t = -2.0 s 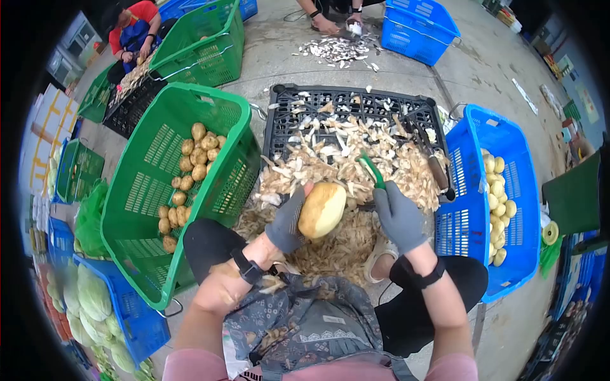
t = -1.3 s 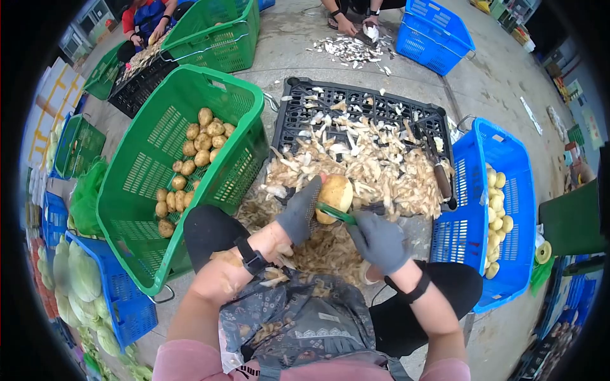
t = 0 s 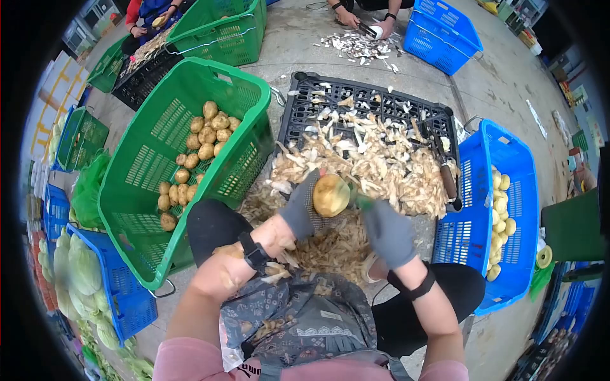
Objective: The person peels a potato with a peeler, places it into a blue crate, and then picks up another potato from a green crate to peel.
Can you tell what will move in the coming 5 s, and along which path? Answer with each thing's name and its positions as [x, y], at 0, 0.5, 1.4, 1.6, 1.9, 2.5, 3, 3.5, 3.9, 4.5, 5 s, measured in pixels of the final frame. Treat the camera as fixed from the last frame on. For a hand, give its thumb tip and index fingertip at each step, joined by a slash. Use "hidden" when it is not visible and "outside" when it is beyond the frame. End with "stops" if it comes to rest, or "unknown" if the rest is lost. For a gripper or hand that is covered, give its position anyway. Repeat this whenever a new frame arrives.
large potato: [331, 195] [338, 203] [332, 195] [333, 206] [334, 209] [340, 197] [354, 211] [338, 189] [346, 200] [347, 201] [336, 185]
green vegetable peeler: [358, 198] [344, 213] [351, 212] [373, 176] [365, 192] [391, 181] [395, 175] [390, 172] [358, 208] [389, 177] [383, 179]
left hand: [320, 169]/[339, 181] [326, 168]/[350, 186] [325, 165]/[343, 182] [322, 171]/[340, 184] [331, 176]/[355, 191] [329, 171]/[352, 181] [351, 198]/[358, 197] [323, 171]/[348, 175] [356, 228]/[351, 184] [345, 210]/[343, 179] [356, 210]/[341, 173]
right hand: [362, 219]/[368, 212] [363, 221]/[370, 212] [365, 225]/[369, 218] [371, 211]/[377, 206] [370, 213]/[376, 210] [375, 210]/[376, 198] [370, 200]/[378, 192] [384, 204]/[389, 199] [379, 216]/[383, 209] [387, 209]/[392, 206] [381, 209]/[384, 203]

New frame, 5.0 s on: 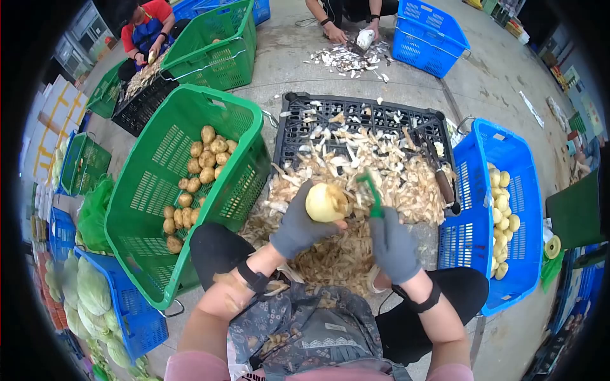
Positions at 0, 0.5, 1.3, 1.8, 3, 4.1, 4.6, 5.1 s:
large potato: [326, 203] [331, 211] [325, 210] [326, 205] [333, 228] [336, 211] [336, 213] [336, 207]
green vegetable peeler: [372, 193] [370, 188] [374, 184] [347, 196] [350, 207] [378, 178] [371, 185] [360, 202]
left hand: [347, 225]/[331, 191] [343, 223]/[328, 194] [350, 226]/[322, 188] [347, 237]/[319, 180] [323, 201]/[341, 205] [346, 239]/[340, 193] [340, 236]/[334, 192] [340, 227]/[330, 188]
right hand: [371, 223]/[375, 216] [369, 219]/[376, 213] [360, 217]/[369, 215] [358, 224]/[368, 223] [370, 222]/[372, 214] [373, 211]/[379, 203] [376, 216]/[381, 212] [372, 221]/[377, 207]

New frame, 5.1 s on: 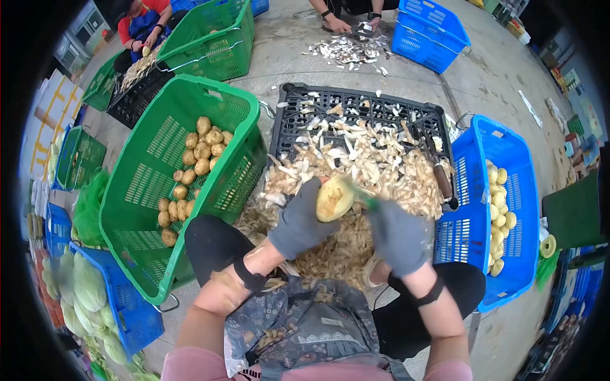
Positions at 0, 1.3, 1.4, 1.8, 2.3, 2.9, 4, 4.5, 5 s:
green vegetable peeler: [359, 194] [335, 207] [358, 178] [359, 197] [380, 172] [378, 183] [376, 178] [344, 208] [365, 199]
left hand: [338, 220]/[328, 180] [309, 181]/[333, 183] [310, 182]/[330, 182] [307, 180]/[335, 182] [306, 183]/[333, 184] [343, 229]/[334, 181] [332, 208]/[336, 178] [335, 226]/[333, 179] [321, 221]/[339, 189]
right hand: [371, 214]/[376, 200] [367, 207]/[371, 194] [364, 208]/[369, 194] [376, 209]/[377, 200] [377, 202]/[381, 191] [369, 217]/[374, 209] [357, 199]/[359, 194] [360, 222]/[360, 211] [370, 213]/[375, 205]

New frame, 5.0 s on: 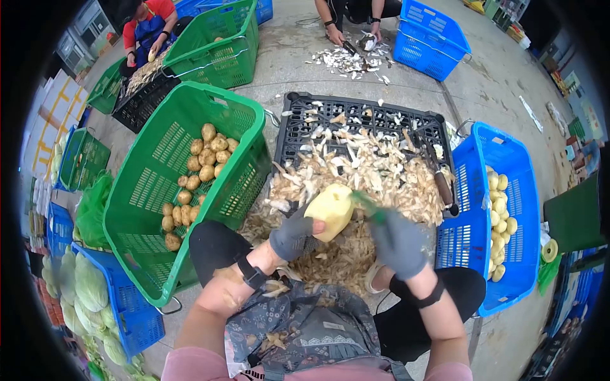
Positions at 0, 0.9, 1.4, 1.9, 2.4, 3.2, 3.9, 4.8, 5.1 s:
large potato: [330, 211] [333, 208] [335, 212] [334, 213] [331, 210] [340, 218] [528, 242] hidden hidden
green vegetable peeler: [367, 205] [366, 197] [351, 209] [347, 205] [366, 198] [382, 188] [532, 225] [344, 149] [340, 151]
left hand: [325, 226]/[342, 196] [342, 235]/[333, 189] [342, 236]/[335, 191] [340, 231]/[330, 191] [340, 237]/[330, 192] [344, 248]/[346, 202] [290, 210]/[281, 178] [171, 251]/[169, 248] [168, 251]/[166, 250]
right hand: [372, 219]/[377, 211] [372, 217]/[379, 216] [363, 225]/[372, 220] [359, 220]/[368, 215] [372, 220]/[380, 216] [374, 213]/[373, 205] [526, 224]/[520, 218] [346, 176]/[360, 156] [347, 151]/[356, 147]

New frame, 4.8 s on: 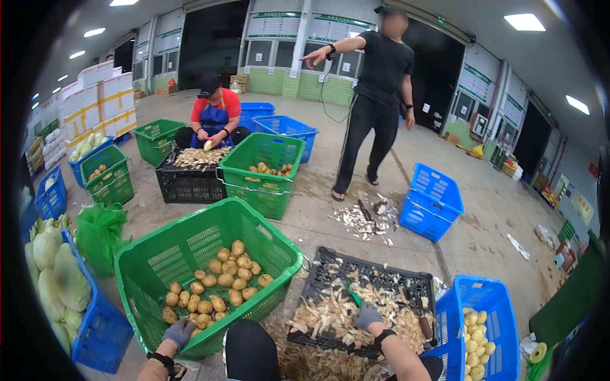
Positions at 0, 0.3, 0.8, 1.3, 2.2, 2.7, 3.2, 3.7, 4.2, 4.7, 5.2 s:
right hand: [353, 315]/[365, 302] [360, 298]/[365, 296] [364, 298]/[366, 294] [358, 305]/[360, 298] [353, 315]/[354, 310] [356, 317]/[356, 313] [355, 319]/[354, 315] [354, 319]/[353, 313] [354, 321]/[354, 311] [355, 320]/[356, 315] [365, 317]/[366, 306]

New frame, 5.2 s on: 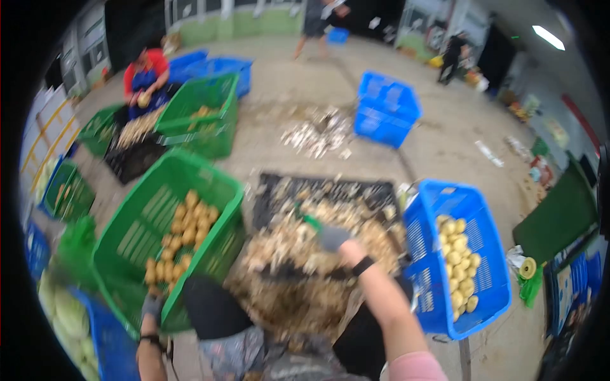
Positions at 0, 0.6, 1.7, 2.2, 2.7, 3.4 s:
green vegetable peeler: [309, 220] [306, 211] hidden hidden hidden [301, 281]
brown-skinned potato: hidden [142, 270] [146, 235] [198, 260] [287, 288] [298, 275]
left hand: [161, 296]/[159, 297] [142, 275]/[138, 270] [140, 239]/[150, 236] unknown
right hand: [318, 240]/[319, 227] [312, 220]/[320, 215] [331, 213]/[332, 204] unknown

